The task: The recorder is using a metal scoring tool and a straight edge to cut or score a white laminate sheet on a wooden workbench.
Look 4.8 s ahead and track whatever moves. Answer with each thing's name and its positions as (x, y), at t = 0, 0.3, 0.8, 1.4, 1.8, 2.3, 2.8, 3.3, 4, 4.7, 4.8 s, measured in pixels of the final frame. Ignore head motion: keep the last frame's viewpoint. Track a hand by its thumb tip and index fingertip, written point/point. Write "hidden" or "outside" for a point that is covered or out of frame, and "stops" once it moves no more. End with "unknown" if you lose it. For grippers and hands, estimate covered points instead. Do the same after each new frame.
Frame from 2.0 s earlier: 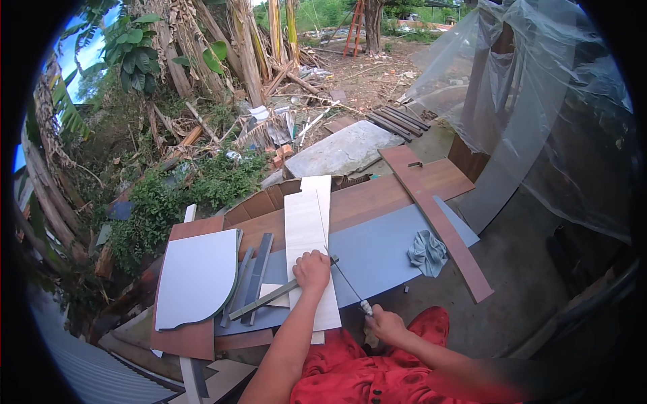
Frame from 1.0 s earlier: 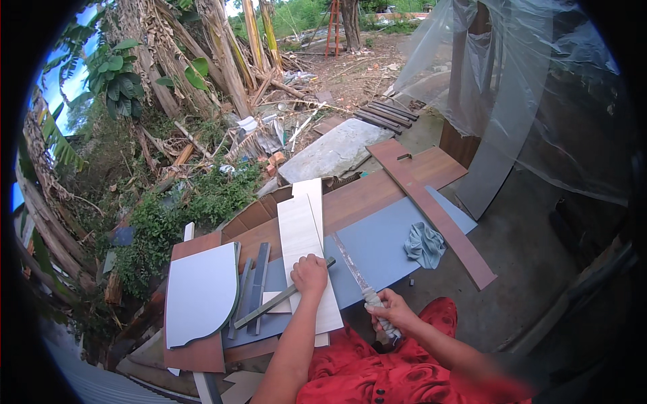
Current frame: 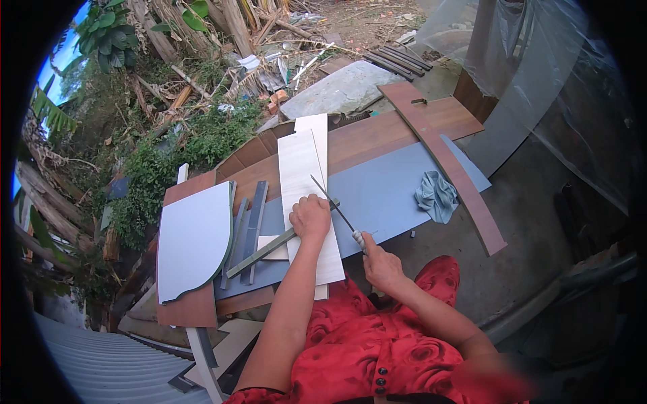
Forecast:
hacksaw blade with cloth-wrapped handle: (351, 227) (343, 219) (359, 236) (362, 241) (343, 217) (348, 230) (335, 215) (345, 225) (341, 216) stops
right hand: (365, 258)/(366, 234) (357, 246)/(358, 226) (376, 262)/(373, 239) (378, 268)/(374, 244) (362, 247)/(357, 224) (367, 263)/(364, 238) (359, 249)/(353, 222) (365, 263)/(360, 233) (363, 250)/(357, 224) stops

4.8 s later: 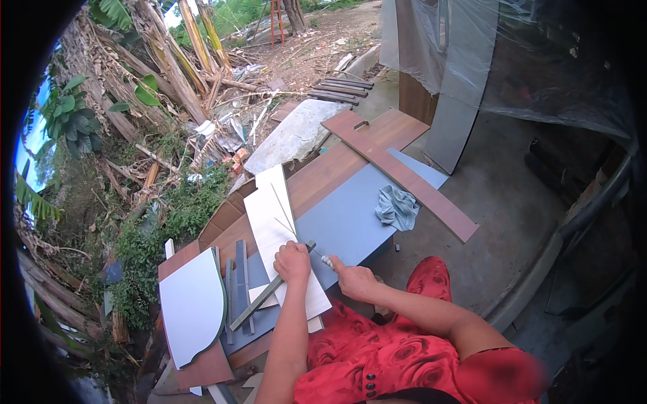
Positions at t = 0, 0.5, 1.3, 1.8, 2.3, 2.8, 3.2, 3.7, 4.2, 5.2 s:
hacksaw blade with cloth-wrapped handle: (317, 254) (343, 273) (334, 266) (335, 263) (351, 272) (343, 269) (317, 251) (337, 264) (365, 283) (395, 279)
right hand: (344, 278)/(335, 256) (366, 295)/(356, 272) (359, 288)/(351, 267) (360, 285)/(352, 264) (375, 293)/(367, 273) (365, 288)/(357, 268) (344, 272)/(336, 255) (363, 284)/(354, 264) (388, 303)/(380, 282) (405, 305)/(403, 298)

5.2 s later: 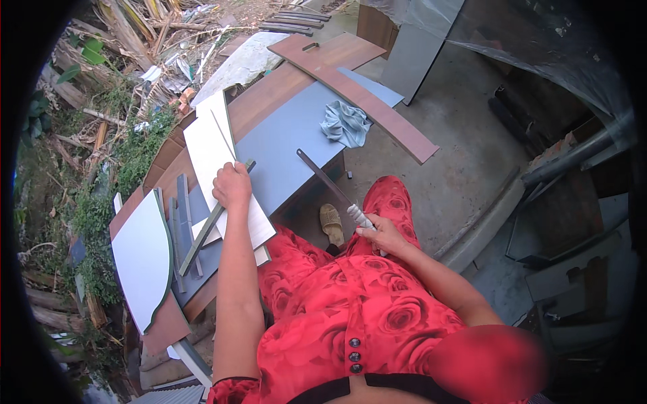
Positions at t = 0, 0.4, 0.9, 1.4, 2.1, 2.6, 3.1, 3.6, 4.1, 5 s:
hacksaw blade with cloth-wrapped handle: (346, 202) (333, 209) (331, 210) (309, 214) (361, 182) (344, 184) (341, 187) (337, 189) (339, 186) (344, 184)
left hand: (238, 163)/(232, 171) (235, 164)/(233, 169) (236, 165)/(234, 171) (229, 166)/(226, 172) (238, 163)/(234, 170) (247, 158)/(244, 165) (246, 161)/(241, 167) (241, 166)/(236, 174) stops
right hand: (358, 230)/(357, 223) (348, 238)/(348, 230) (344, 239)/(344, 231) (330, 246)/(326, 237) (378, 213)/(365, 208) (366, 212)/(355, 208) (361, 214)/(351, 208) (356, 215)/(347, 208) (357, 208)/(348, 205) (362, 206)/(351, 203)

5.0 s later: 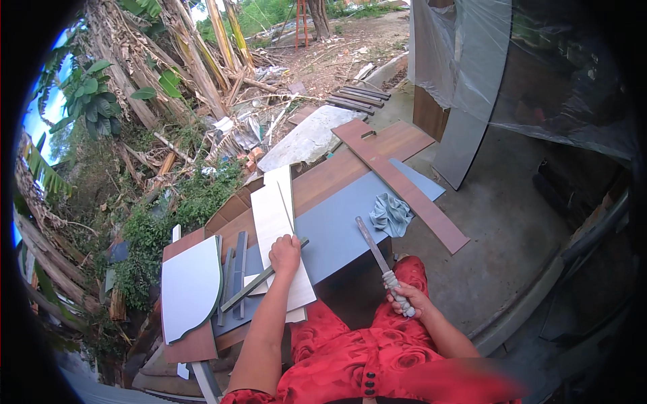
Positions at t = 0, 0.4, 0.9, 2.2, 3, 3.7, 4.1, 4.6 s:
hacksaw blade with cloth-wrapped handle: (384, 268) (387, 267) (391, 262) (387, 266) (328, 254) (322, 258) (330, 272) (316, 246)
left hand: (294, 237)/(289, 243) (298, 235)/(293, 241) (303, 233)/(299, 237) (305, 230)/(302, 235) (296, 234)/(294, 240) (294, 237)/(292, 242) stops
right hand: (397, 288)/(388, 285) (400, 287)/(391, 284) (407, 283)/(397, 282) (402, 278)/(395, 286) (344, 268)/(341, 254) (336, 274)/(334, 262) (343, 291)/(342, 275) (329, 264)/(328, 251)

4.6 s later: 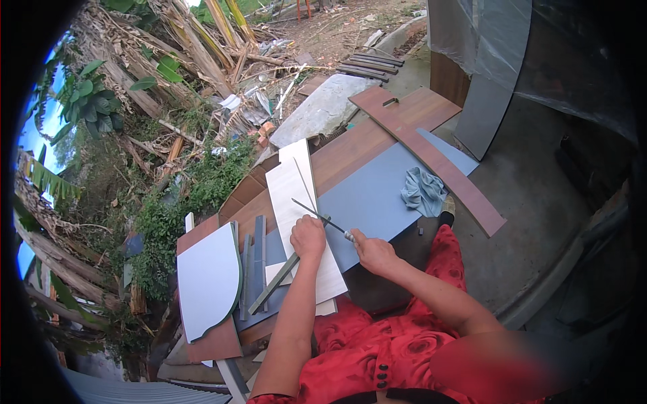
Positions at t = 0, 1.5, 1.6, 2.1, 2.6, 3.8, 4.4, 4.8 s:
hacksaw blade with cloth-wrapped handle: (342, 230) (339, 227) (351, 239) (374, 246) (352, 215) (357, 223) stops
left hand: (313, 220)/(310, 226) (319, 219)/(317, 224) (318, 220)/(316, 224) (321, 216)/(318, 219) stops
right hand: (356, 249)/(355, 234) (356, 244)/(352, 228) (370, 255)/(364, 238) (392, 263)/(385, 248) (369, 230)/(362, 217) (268, 403)/(255, 388) (236, 394)/outside (250, 398)/outside

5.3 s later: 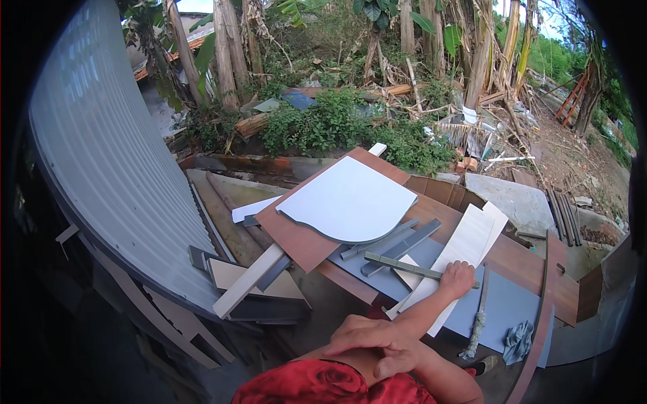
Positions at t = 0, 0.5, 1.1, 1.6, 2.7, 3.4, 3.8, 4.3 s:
right hand: (382, 364)/(333, 344) (383, 362)/(381, 352) (405, 358)/(408, 339) (432, 394)/(439, 388) (444, 386)/(443, 386) (440, 386)/(441, 387) (443, 384)/(445, 383) (462, 338)/(480, 330)

